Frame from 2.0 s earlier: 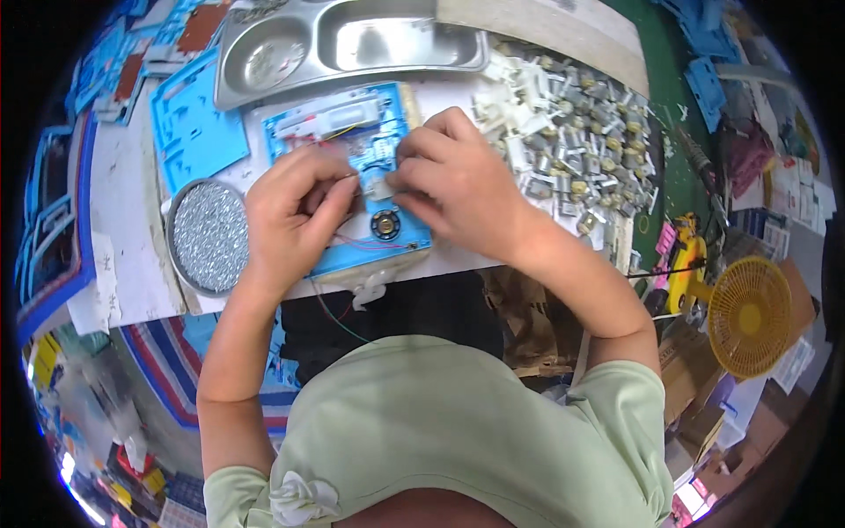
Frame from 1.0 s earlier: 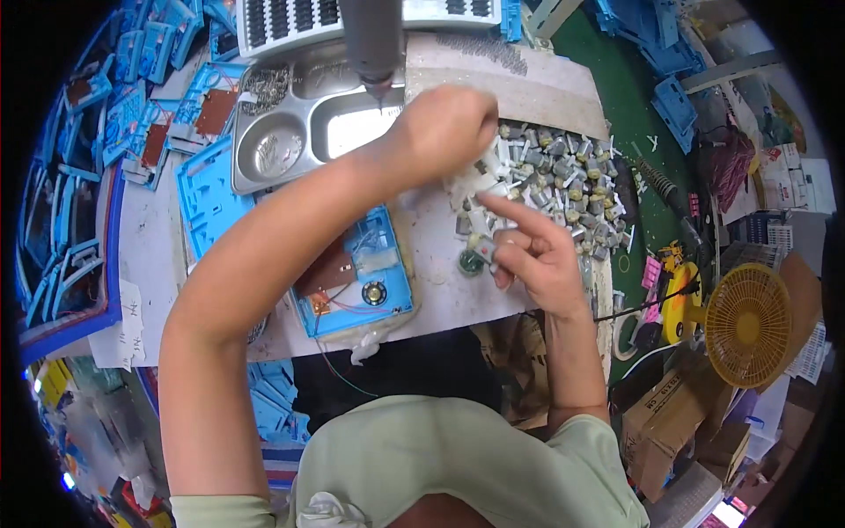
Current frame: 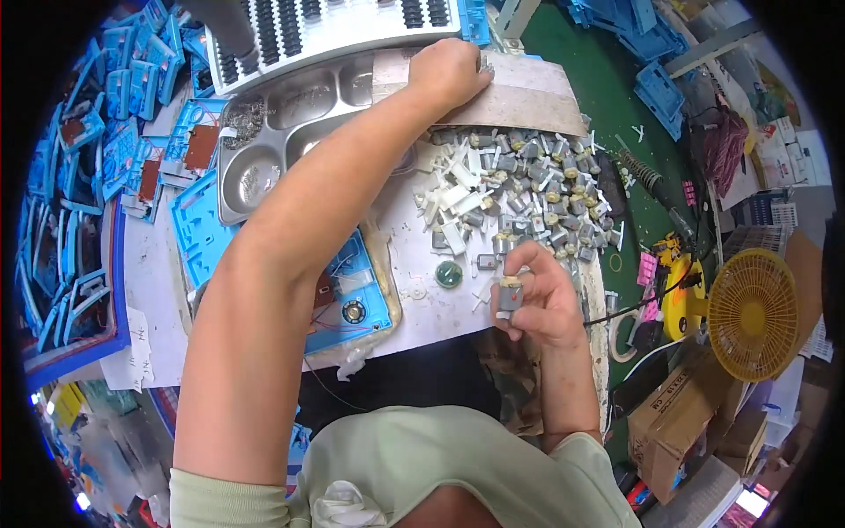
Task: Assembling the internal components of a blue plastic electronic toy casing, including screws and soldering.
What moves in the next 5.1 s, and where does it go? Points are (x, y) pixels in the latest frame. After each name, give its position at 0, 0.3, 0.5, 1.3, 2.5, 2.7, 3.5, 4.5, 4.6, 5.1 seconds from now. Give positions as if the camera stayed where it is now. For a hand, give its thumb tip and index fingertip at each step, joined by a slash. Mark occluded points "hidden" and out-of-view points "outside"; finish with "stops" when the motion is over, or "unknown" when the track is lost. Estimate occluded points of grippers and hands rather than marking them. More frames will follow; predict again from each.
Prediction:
small grey DC motor: (508, 297) (511, 255) (482, 261) (408, 316) (375, 334) (375, 330) (364, 243) hidden hidden (355, 255)
left hand: (483, 76)/(468, 72) (477, 62)/(474, 59) (494, 56)/(490, 54) (381, 343)/(370, 314) (358, 340)/(348, 332) (356, 341)/(344, 329) (343, 316)/(343, 300) (300, 263)/(294, 254) (297, 263)/(292, 252) (306, 267)/(300, 257)
right hand: (510, 320)/(504, 264) (507, 279)/(513, 238) (488, 281)/(487, 249) (406, 335)/(398, 294) (381, 344)/(369, 334) (384, 337)/(370, 326) (365, 254)/(361, 233) (336, 248)/(330, 242) (339, 251)/(335, 246) (358, 225)/(357, 219)

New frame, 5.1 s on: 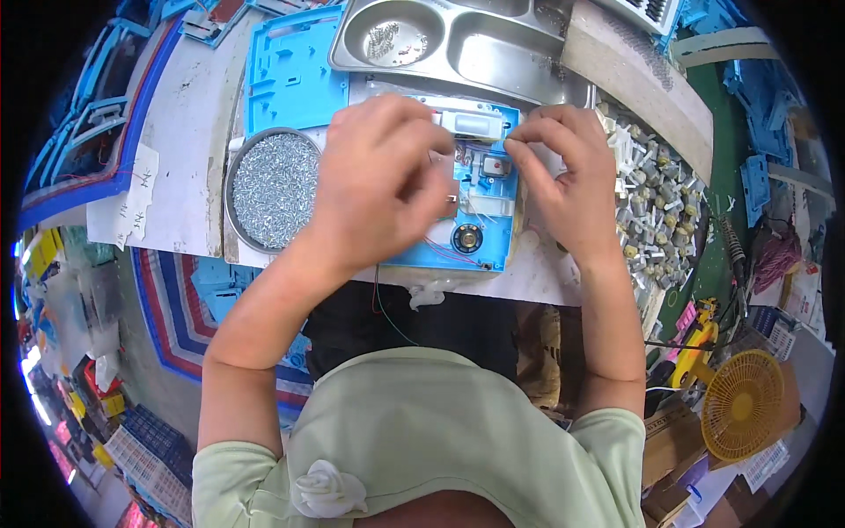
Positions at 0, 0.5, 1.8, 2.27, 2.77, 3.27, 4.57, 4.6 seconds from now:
black soldering iron: (737, 253) (737, 253) (737, 253) (737, 253) (737, 253) (737, 253) (679, 302) (656, 299)
left hand: (441, 162)/(447, 147) (458, 159)/(470, 153) (418, 171)/(423, 153) (479, 182)/(488, 165) (476, 180)/(487, 169) (485, 182)/(494, 173) (480, 178)/(493, 170) (480, 178)/(492, 170)
right hand: (516, 147)/(519, 140) (514, 144)/(516, 131) (505, 183)/(511, 177) (509, 179)/(519, 177) (525, 184)/(530, 175) (552, 109)/(555, 77) (687, 333)/(696, 301) (665, 318)/(678, 288)

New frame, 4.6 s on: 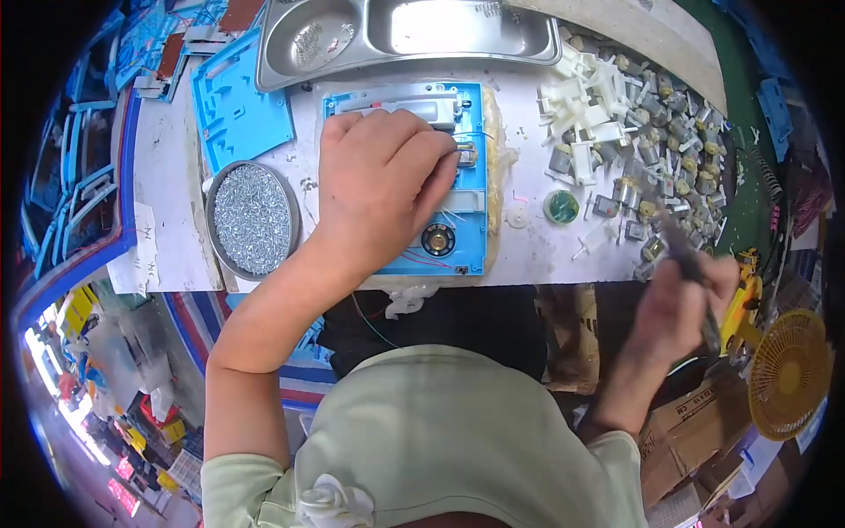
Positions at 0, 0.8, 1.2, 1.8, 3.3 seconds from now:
black soldering iron: (687, 264) (590, 245) (592, 238) (596, 238) (590, 258)
left hand: (441, 158)/(447, 147) (439, 161)/(448, 148) (437, 162)/(445, 149) (440, 165)/(444, 152) (437, 176)/(448, 164)
right hand: (696, 291)/(709, 250) (562, 248)/(578, 223) (563, 245)/(579, 222) (567, 245)/(585, 219) (563, 264)/(581, 238)

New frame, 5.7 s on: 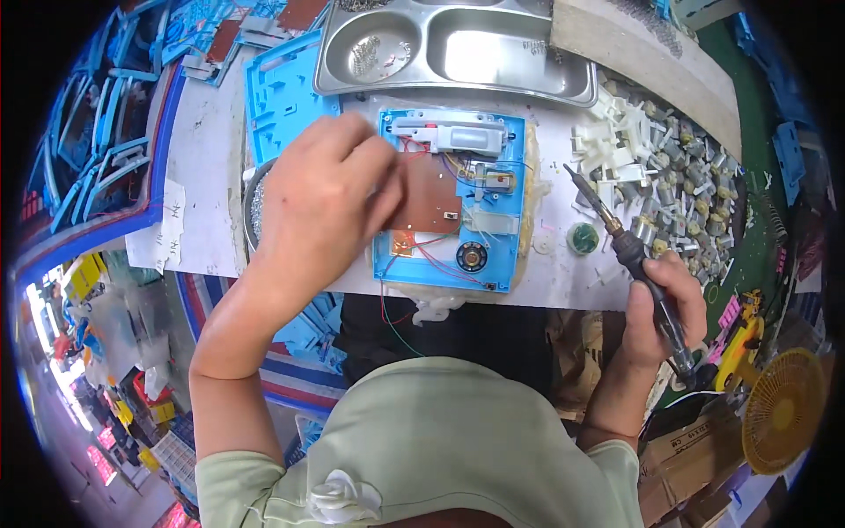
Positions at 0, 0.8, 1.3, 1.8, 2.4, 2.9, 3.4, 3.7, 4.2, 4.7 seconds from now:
black soldering iron: (644, 277) (544, 159) (524, 145) (593, 246) (553, 259) (550, 254) (551, 259) (558, 257) (549, 246) (546, 246)
left hand: (391, 176)/(389, 165) (470, 172)/(476, 161) (460, 171)/(461, 167) (447, 171)/(435, 167) (443, 166)/(432, 163) (440, 160)/(431, 158) (446, 167)/(437, 162) stops
right hand: (628, 283)/(650, 261) (515, 171)/(520, 117) (487, 168)/(492, 108) (567, 251)/(597, 224) (535, 258)/(542, 237) (535, 252)/(533, 236) (540, 256)/(536, 244) (546, 254)/(540, 241) (534, 244)/(534, 224) (533, 243)/(533, 225)

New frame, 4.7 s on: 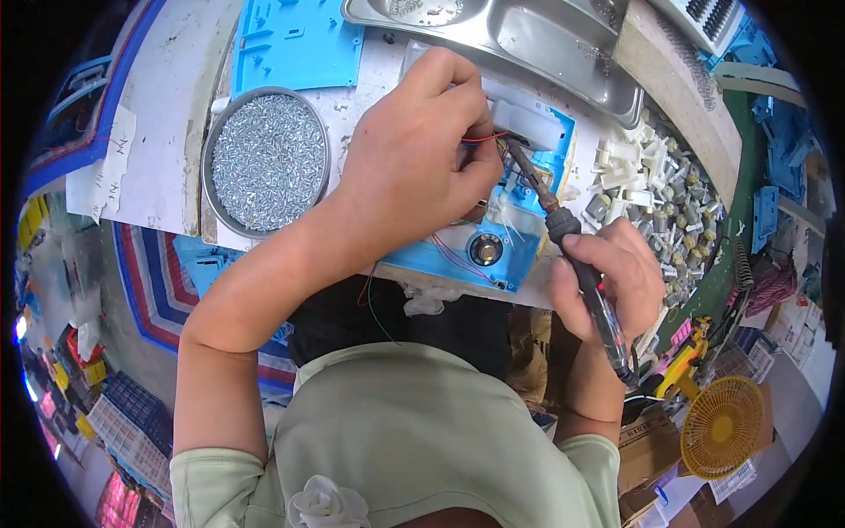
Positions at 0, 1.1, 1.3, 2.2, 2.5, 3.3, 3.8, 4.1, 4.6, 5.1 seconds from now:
black soldering iron: (578, 259) (587, 271) (592, 272) (648, 303) (653, 308) (581, 195) (638, 334) (610, 319) (599, 309) (607, 312)
thin red wire: (488, 136) (487, 136) (488, 136) (508, 138) hidden hidden hidden (478, 133) stops
thin white wire: (504, 213) (504, 213) (504, 213) (504, 213) (507, 208) (516, 198) (488, 227) stops
left hand: (480, 142)/(473, 130) (479, 140)/(471, 128) (479, 141)/(470, 129) (490, 172)/(512, 162) (481, 219)/(509, 216) (496, 199)/(493, 191) (470, 221)/(484, 215) stops
right hand: (560, 250)/(576, 237) (567, 259)/(581, 252) (570, 259)/(588, 252) (623, 291)/(653, 282) (630, 292)/(659, 287) (526, 205)/(577, 157) (619, 336)/(636, 315) (581, 313)/(593, 297) (572, 307)/(584, 289) (578, 310)/(591, 290)

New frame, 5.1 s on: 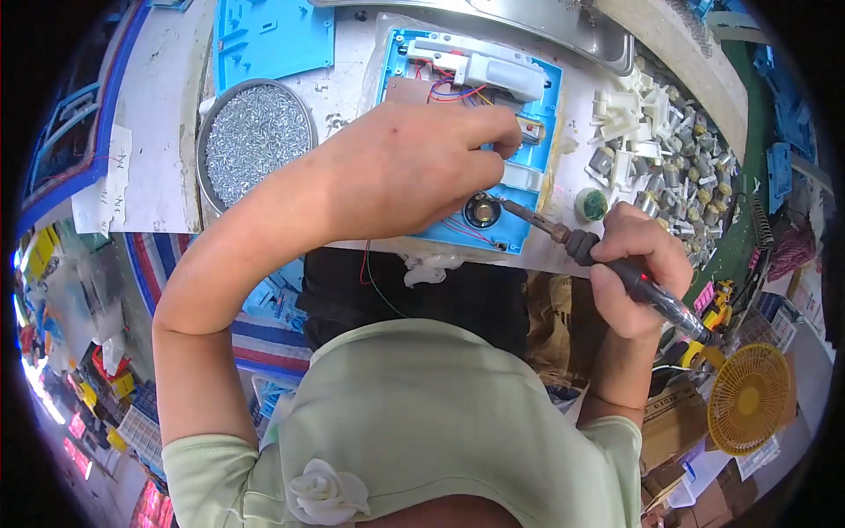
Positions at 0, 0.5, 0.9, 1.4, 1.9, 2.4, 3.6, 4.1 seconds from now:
black soldering iron: (617, 268) (627, 272) (620, 269) (612, 260) (635, 270) (673, 277) (776, 252) (776, 252)
left hand: (462, 187)/(472, 178) (460, 187)/(465, 177) (459, 190)/(466, 181) (456, 193)/(469, 184) (449, 191)/(465, 182) (475, 143)/(502, 123) (444, 126)/(477, 110) (456, 138)/(489, 120)
right hand: (588, 269)/(599, 246) (593, 270)/(608, 247) (587, 272)/(600, 248) (585, 265)/(595, 240) (603, 270)/(616, 246) (628, 269)/(644, 245) (633, 196)/(640, 186) (528, 127)/(561, 137)

